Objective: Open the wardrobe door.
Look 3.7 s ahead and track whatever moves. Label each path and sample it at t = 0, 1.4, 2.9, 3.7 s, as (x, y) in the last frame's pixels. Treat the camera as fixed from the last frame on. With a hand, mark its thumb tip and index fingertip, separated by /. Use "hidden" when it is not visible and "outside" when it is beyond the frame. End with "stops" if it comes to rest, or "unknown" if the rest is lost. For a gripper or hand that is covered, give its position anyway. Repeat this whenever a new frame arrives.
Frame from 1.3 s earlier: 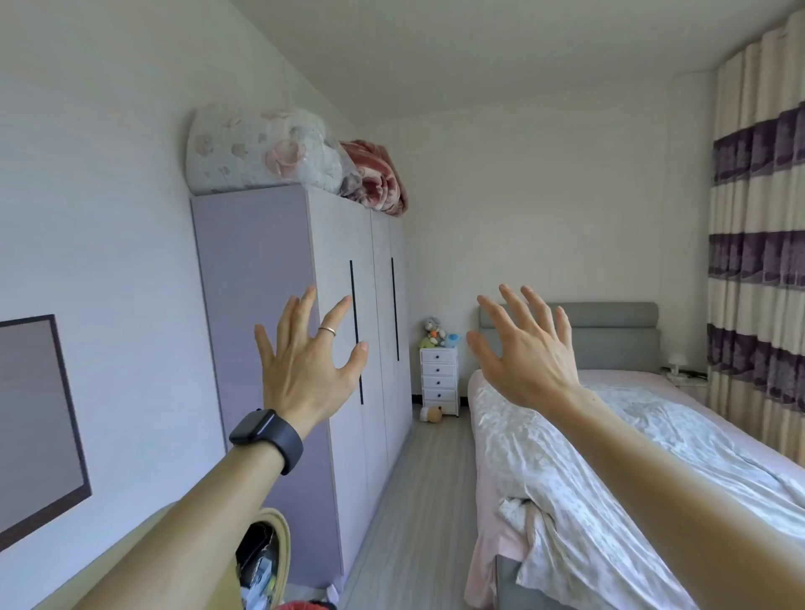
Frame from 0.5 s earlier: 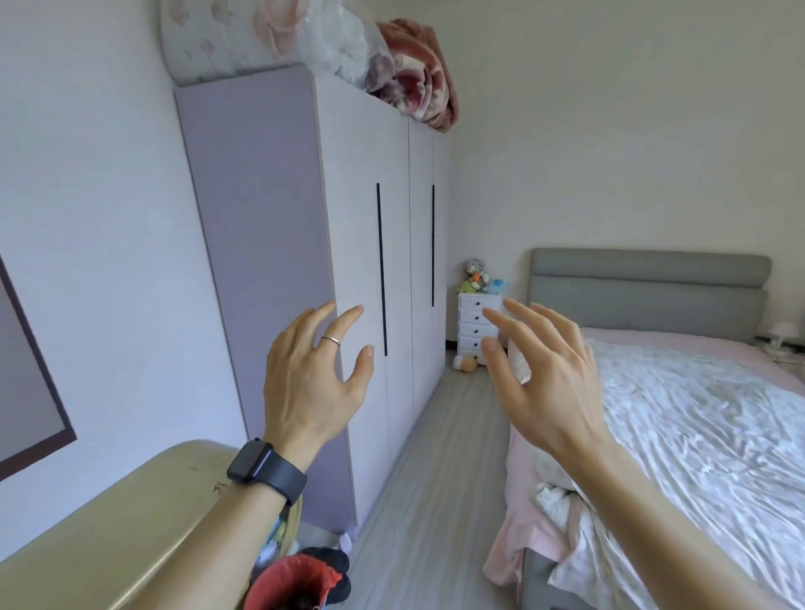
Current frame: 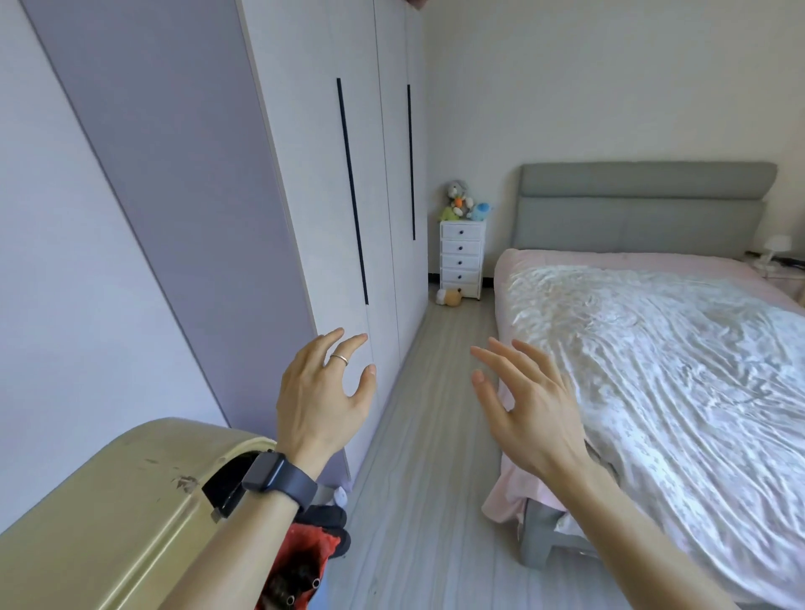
first wardrobe door with black handle: (322, 226) (322, 226) (241, 195) (279, 238)
left hand: (367, 371)/(361, 342) (363, 210)/(359, 202) (357, 188)/(353, 192) (410, 193)/(407, 192)
right hand: (481, 377)/(473, 353) (398, 212)/(395, 204) (350, 176)/(349, 157) (415, 209)/(402, 209)

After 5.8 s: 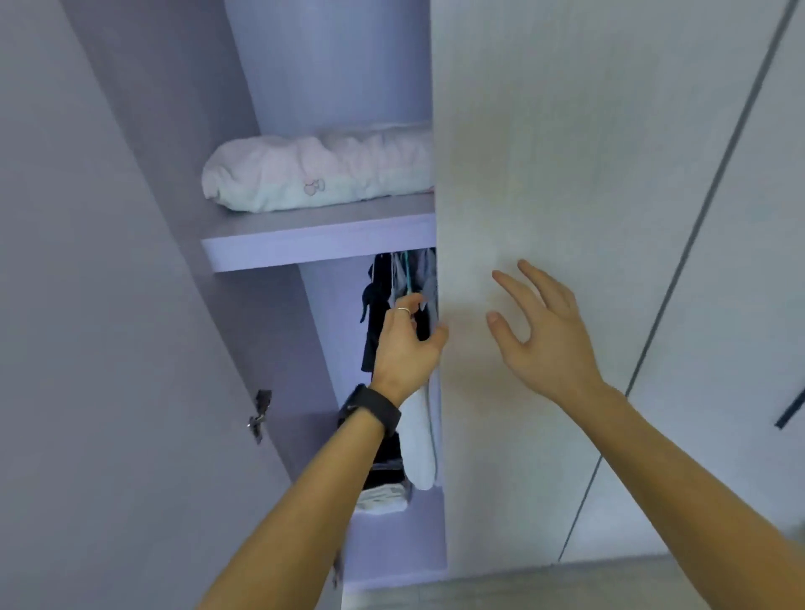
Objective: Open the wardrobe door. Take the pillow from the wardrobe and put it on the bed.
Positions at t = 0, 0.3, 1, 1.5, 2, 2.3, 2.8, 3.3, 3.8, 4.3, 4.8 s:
plain wardrobe door without handle: (553, 252) (611, 141) (590, 72) (729, 225) outside outside (793, 125) stops
pale pink strawberry pillow: (333, 170) (333, 170) (333, 170) (333, 170) (333, 170) (333, 170) (333, 170) (333, 170) (333, 170) (397, 84) (482, 121)
left hand: (446, 324)/(425, 297) (476, 216)/(453, 206) (482, 199)/(491, 230) (626, 351)/(670, 315) (788, 481)/outside outside (628, 470)/(667, 447) (451, 298)/(458, 266) (364, 168)/(362, 121) (344, 137)/(356, 102) (339, 191)/(358, 134)
right hand: (495, 316)/(499, 276) (515, 187)/(540, 127) (526, 184)/(555, 121) (684, 396)/(655, 372) outside outside (667, 517)/(673, 497) (520, 287)/(513, 272) (476, 146)/(486, 91) (503, 131)/(493, 99) (539, 250)/(533, 185)

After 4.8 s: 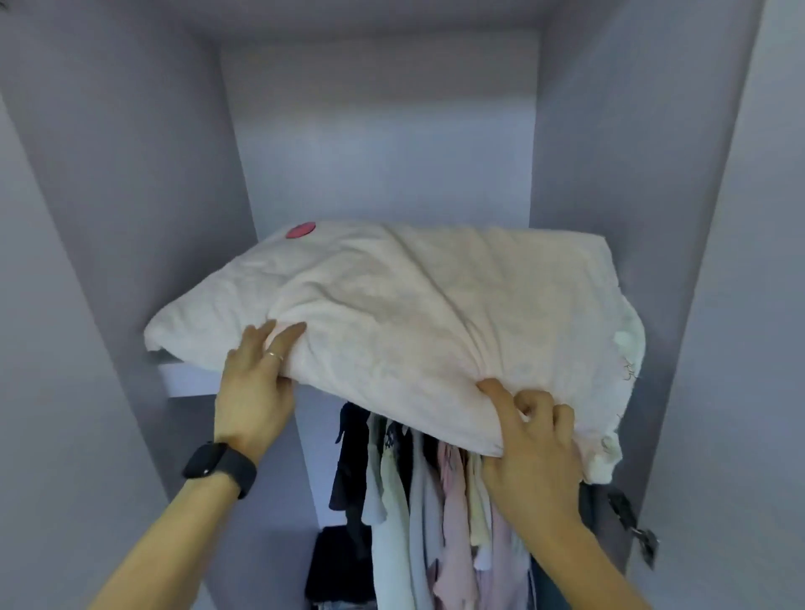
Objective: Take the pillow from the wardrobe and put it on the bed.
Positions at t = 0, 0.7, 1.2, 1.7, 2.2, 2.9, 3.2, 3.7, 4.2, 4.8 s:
pale pink strawberry pillow: (421, 327) (406, 547) (348, 390) outside hidden hidden hidden hidden hidden hidden
left hand: (275, 381)/(300, 324) (320, 368)/(243, 364) (333, 363)/(266, 336) outside/(169, 595) unknown
right hand: (498, 458)/(483, 387) (422, 327)/(460, 290) (435, 359)/(492, 313) (419, 552)/(474, 471) outside unknown

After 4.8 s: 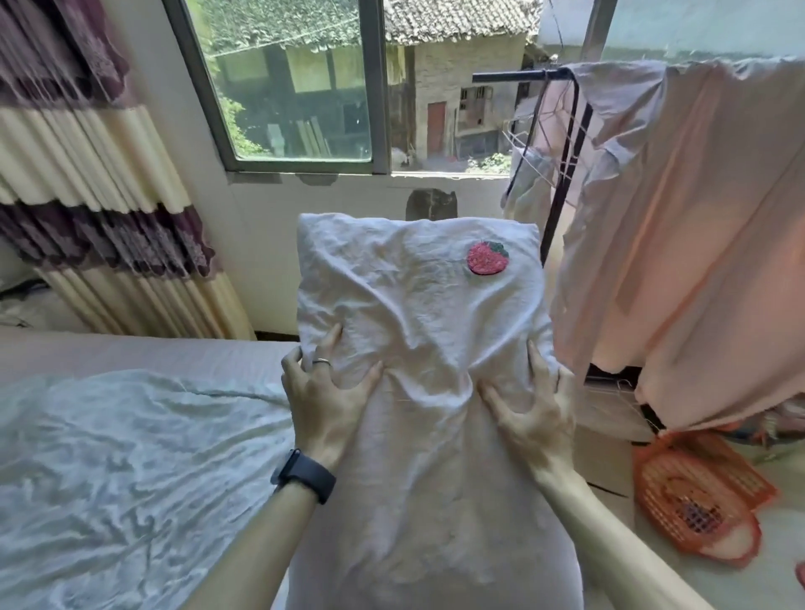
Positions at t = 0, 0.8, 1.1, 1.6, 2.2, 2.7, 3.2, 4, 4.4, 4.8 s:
pale pink strawberry pillow: (428, 415) (291, 220) (252, 208) (229, 202) (221, 209) (145, 239) (62, 245) outside outside outside
left hand: (384, 363)/(339, 321) (249, 195)/(210, 184) (206, 191)/(170, 184) (195, 197)/(166, 195) (171, 207)/(166, 225) (77, 247)/(68, 270) (24, 244)/outside outside outside outside
right hand: (486, 383)/(530, 342) (310, 190)/(324, 162) (263, 180)/(270, 155) (232, 180)/(226, 161) (215, 171)/(211, 169) (127, 199)/(133, 201) (67, 210)/(52, 222) outside outside outside

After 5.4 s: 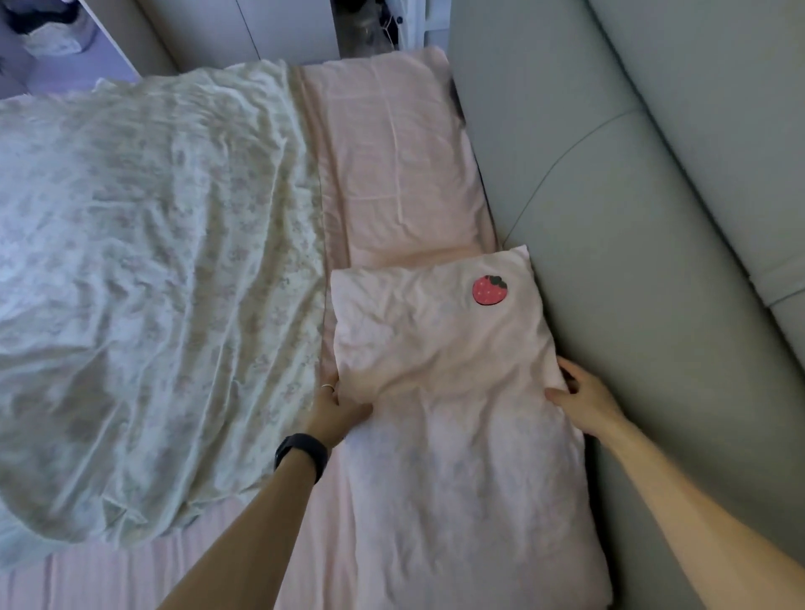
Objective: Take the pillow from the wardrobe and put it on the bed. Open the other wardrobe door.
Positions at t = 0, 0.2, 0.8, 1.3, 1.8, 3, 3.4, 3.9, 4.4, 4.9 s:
pale pink strawberry pillow: (459, 428) (455, 428) (178, 169) stops
left hand: (383, 406)/(357, 375) (376, 395)/(347, 370) (438, 486)/(423, 438) (445, 495)/(428, 448) (414, 450)/(402, 403) unknown
right hand: (549, 394)/(550, 358) (525, 398)/(534, 370) (483, 474)/(515, 438) (477, 498)/(502, 455) (462, 432)/(485, 401) unknown

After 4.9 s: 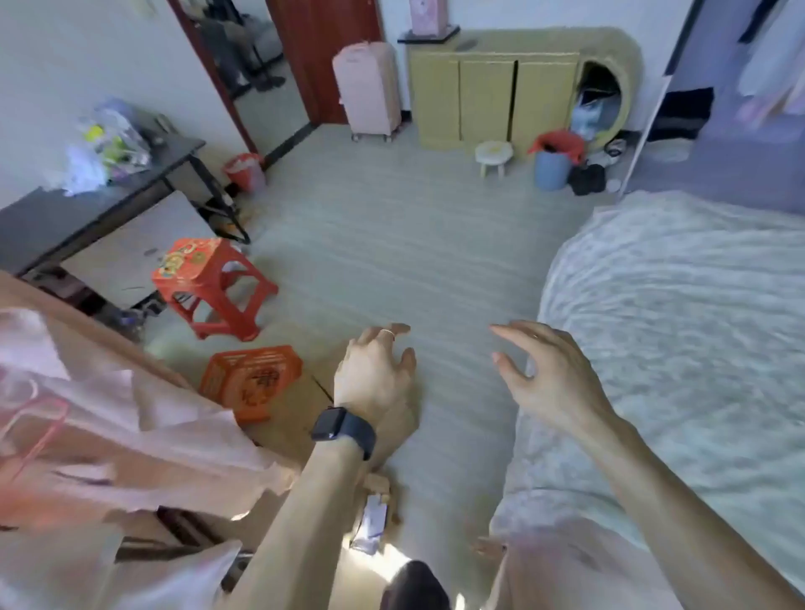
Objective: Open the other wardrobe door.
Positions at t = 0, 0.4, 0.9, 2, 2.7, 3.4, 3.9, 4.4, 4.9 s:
left hand: (408, 350)/(404, 336) (470, 210)/(474, 202) (538, 90)/(545, 83) (716, 20)/(729, 20) outside outside outside outside outside
right hand: (498, 356)/(495, 331) (529, 222)/(531, 210) (592, 96)/(598, 93) (732, 32)/(748, 29) outside outside outside outside outside

